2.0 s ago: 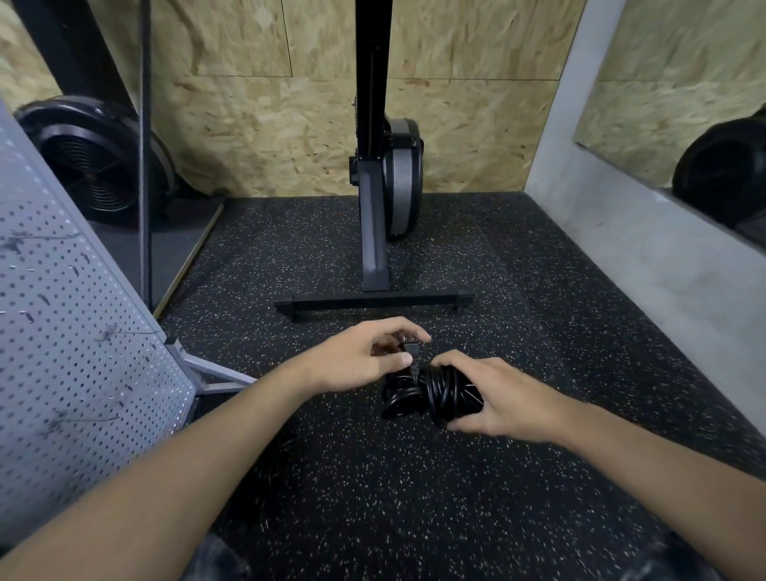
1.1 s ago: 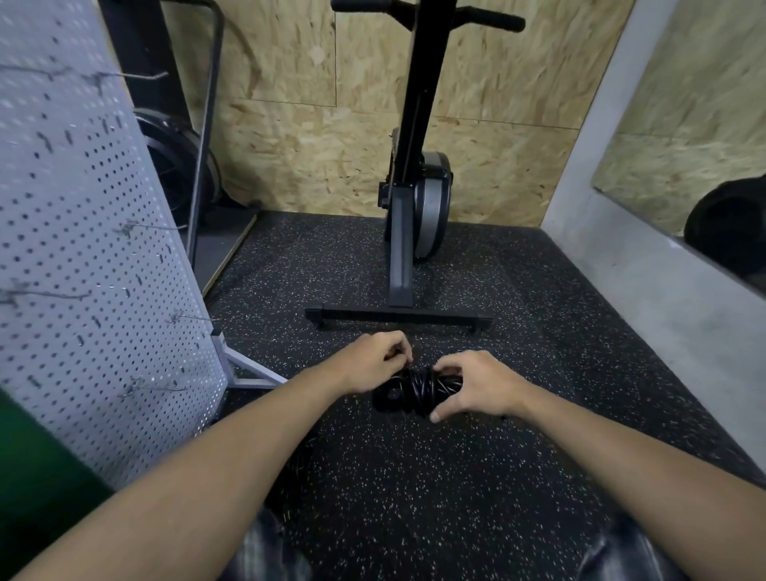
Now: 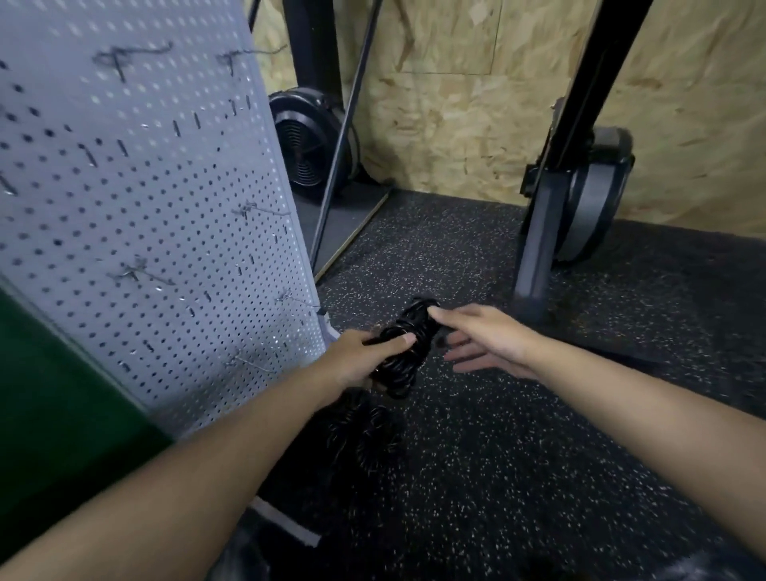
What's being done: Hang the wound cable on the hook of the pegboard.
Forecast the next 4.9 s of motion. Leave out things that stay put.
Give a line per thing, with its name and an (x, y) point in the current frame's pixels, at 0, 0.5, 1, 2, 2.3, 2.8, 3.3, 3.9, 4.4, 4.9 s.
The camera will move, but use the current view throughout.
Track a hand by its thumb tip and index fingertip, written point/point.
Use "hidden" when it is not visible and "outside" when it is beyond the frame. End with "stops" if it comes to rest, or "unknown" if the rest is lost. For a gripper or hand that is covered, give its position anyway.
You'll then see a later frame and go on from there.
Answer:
black bundled power cable: (405, 345) (383, 342) (357, 328) (311, 311) (316, 311) (311, 317) (312, 318) (310, 317) (300, 310) (300, 319)
left hand: (418, 341)/(404, 350) (390, 393)/(381, 368) (308, 318)/(309, 302) (286, 321)/(294, 298) (289, 319)/(290, 286) (292, 321)/(293, 296) (293, 320)/(295, 298) (290, 322)/(293, 301) (282, 320)/(287, 290) (283, 328)/(291, 300)
right hand: (427, 312)/(445, 319) (363, 335)/(385, 306) (338, 323)/(361, 295) (300, 314)/(317, 294) (293, 319)/(318, 290) (300, 319)/(312, 298) (303, 322)/(312, 299) (304, 326)/(319, 305) (293, 314)/(307, 300) (316, 332)/(322, 304)

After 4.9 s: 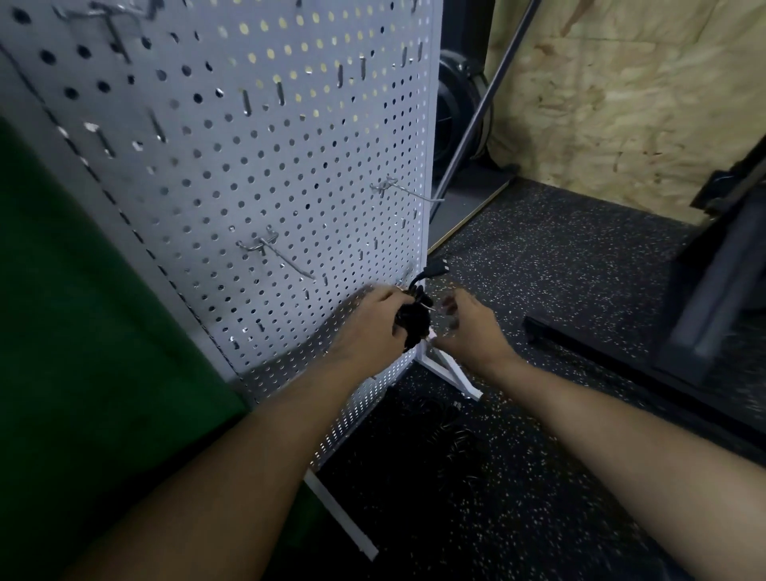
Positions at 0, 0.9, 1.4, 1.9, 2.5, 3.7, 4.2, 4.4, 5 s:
black bundled power cable: hidden (437, 432) (460, 440) (442, 420) (403, 396) (359, 367) (369, 405) (385, 401) (385, 401)
left hand: (395, 328)/(410, 297) (422, 470)/(403, 423) (435, 434)/(435, 418) (438, 399)/(449, 372) (400, 308)/(381, 351) (343, 368)/(353, 328) (367, 370)/(372, 323) (401, 397)/(407, 348) (451, 493)/(436, 449)
right hand: (428, 341)/(441, 309) (507, 436)/(494, 407) (509, 447)/(494, 395) (431, 455)/(438, 390) (392, 433)/(408, 383) (337, 398)/(360, 361) (373, 410)/(388, 355) (414, 429)/(423, 375) (486, 481)/(477, 423)

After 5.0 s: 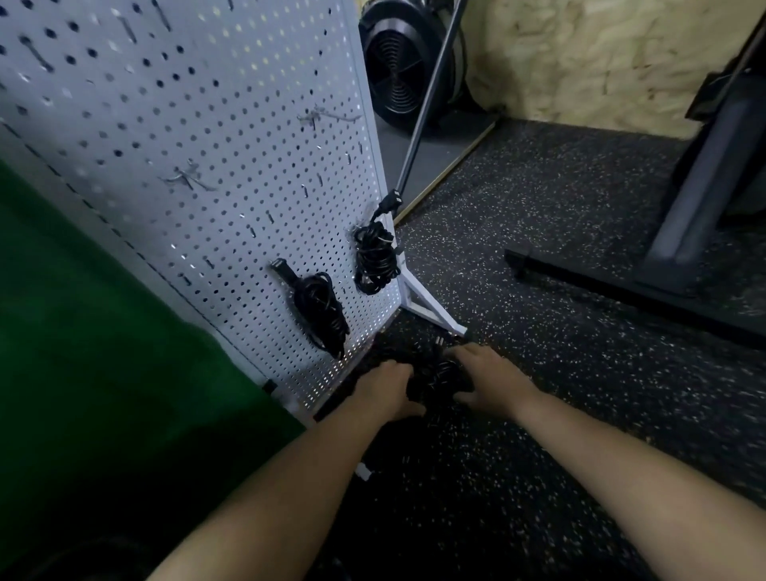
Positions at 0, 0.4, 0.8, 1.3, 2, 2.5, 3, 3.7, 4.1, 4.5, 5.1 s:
long black bundled cable: (440, 377) (435, 377) (425, 362) (437, 225) (380, 142) (344, 143) (352, 151) (345, 151) stops
black looped power cable: hidden hidden hidden hidden hidden hidden hidden (464, 436) (467, 432) (438, 352) (318, 201)
left hand: (423, 408)/(410, 375) (419, 408)/(409, 395) (396, 370)/(407, 350) (349, 195)/(349, 117) (327, 168)/(336, 101) (320, 149)/(293, 89) (341, 191)/(337, 138) (458, 488)/(443, 440) (447, 459)/(444, 440) (410, 359)/(430, 339) (276, 29)/(268, 111)
right hand: (453, 393)/(444, 345) (455, 390)/(437, 341) (418, 394)/(408, 324) (408, 248)/(438, 206) (350, 159)/(387, 118) (322, 157)/(348, 131) (355, 217)/(393, 159) (490, 437)/(475, 397) (488, 441)/(472, 396) (431, 386)/(428, 363) (286, 248)/(317, 193)

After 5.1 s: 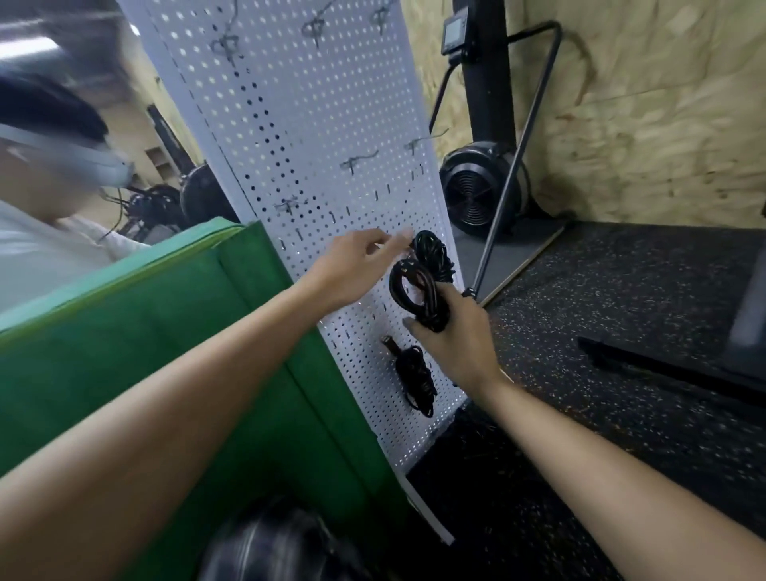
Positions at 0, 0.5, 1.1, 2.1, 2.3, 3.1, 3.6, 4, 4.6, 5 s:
black looped power cable: (421, 296) (386, 296) (365, 313) (365, 306) stops
black looped power cable: hidden hidden hidden (508, 459) (508, 459) (517, 444) (484, 316) (484, 211) (469, 151) (451, 156)
left hand: (413, 232)/(401, 255) (387, 229)/(376, 250) (360, 262)/(366, 259) (504, 459)/(496, 437) (504, 501)/(496, 468) (515, 456)/(506, 453) (466, 274)/(463, 298) (436, 204)/(440, 186) (438, 167)/(428, 110) (424, 167)/(420, 126)
right hand: (404, 321)/(421, 292) (370, 319)/(390, 295) (348, 336)/(373, 300) (545, 460)/(534, 417) (553, 462)/(541, 423) (549, 451)/(527, 407) (475, 345)/(491, 313) (474, 223)/(501, 201) (467, 144)/(482, 124) (445, 154)/(457, 134)

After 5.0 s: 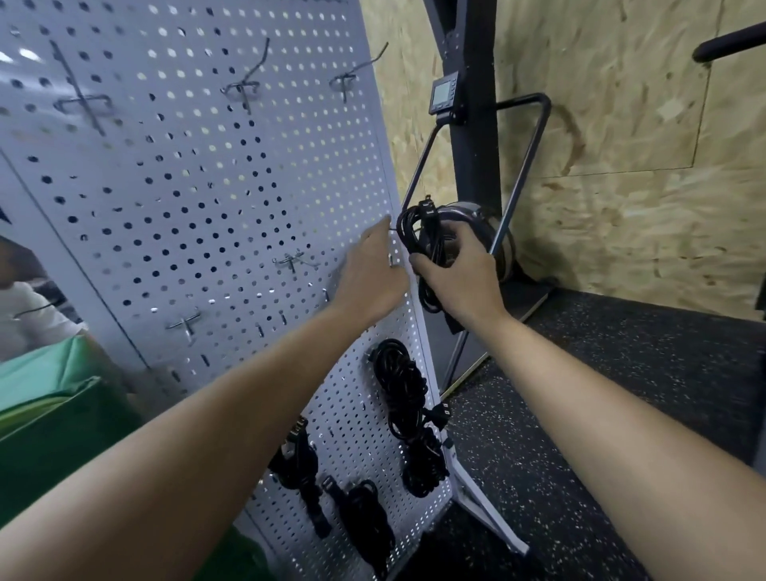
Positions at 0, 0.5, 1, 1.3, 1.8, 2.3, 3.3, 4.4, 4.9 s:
black looped power cable: (426, 249) (412, 265) stops
small black bundled power cable: hidden hidden hidden hidden hidden outside (496, 510) (344, 295) (329, 283)
left hand: (388, 271)/(388, 217) (384, 275)/(368, 224) (429, 366)/(439, 317) (478, 490)/(478, 462) outside outside (507, 547)/(491, 528) (249, 285)/(295, 235) (252, 297)/(298, 254)
right hand: (417, 256)/(433, 230) (400, 265)/(420, 242) (439, 347)/(456, 306) (517, 491)/(509, 458) outside/(493, 572) outside/(489, 578) (493, 520)/(501, 519) (306, 304)/(342, 265) (300, 295)/(331, 258)

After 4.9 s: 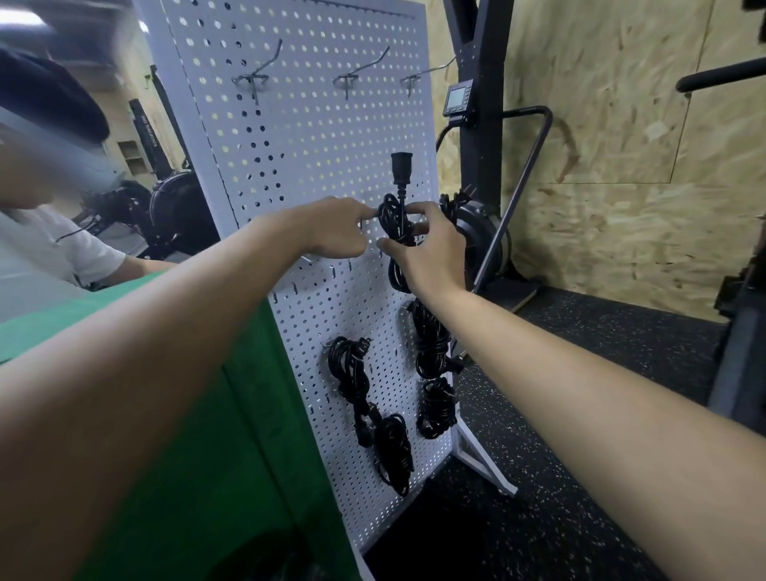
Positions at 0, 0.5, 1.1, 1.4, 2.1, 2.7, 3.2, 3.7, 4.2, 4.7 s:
small black bundled power cable: (396, 236) (376, 245) (376, 212) stops
thick black cable bundle: hidden hidden hidden hidden (456, 513) (476, 515) (501, 444) (468, 332) (400, 263) (356, 251)
left hand: (347, 238)/(374, 212) (356, 224)/(362, 194) (449, 336)/(464, 311) (478, 435)/(483, 415) (453, 538)/(442, 487) (480, 530)/(459, 489) (481, 460)/(522, 404) (422, 279)/(439, 247) (278, 201)/(312, 171) (276, 246)/(302, 243)
right hand: (382, 239)/(405, 215) (362, 249)/(390, 220) (472, 380)/(466, 352) (519, 454)/(504, 421) (524, 525)/(508, 498) (525, 521)/(510, 478) (498, 472)/(501, 417) (447, 361)/(461, 338) (380, 300)/(416, 248) (324, 273)/(374, 229)

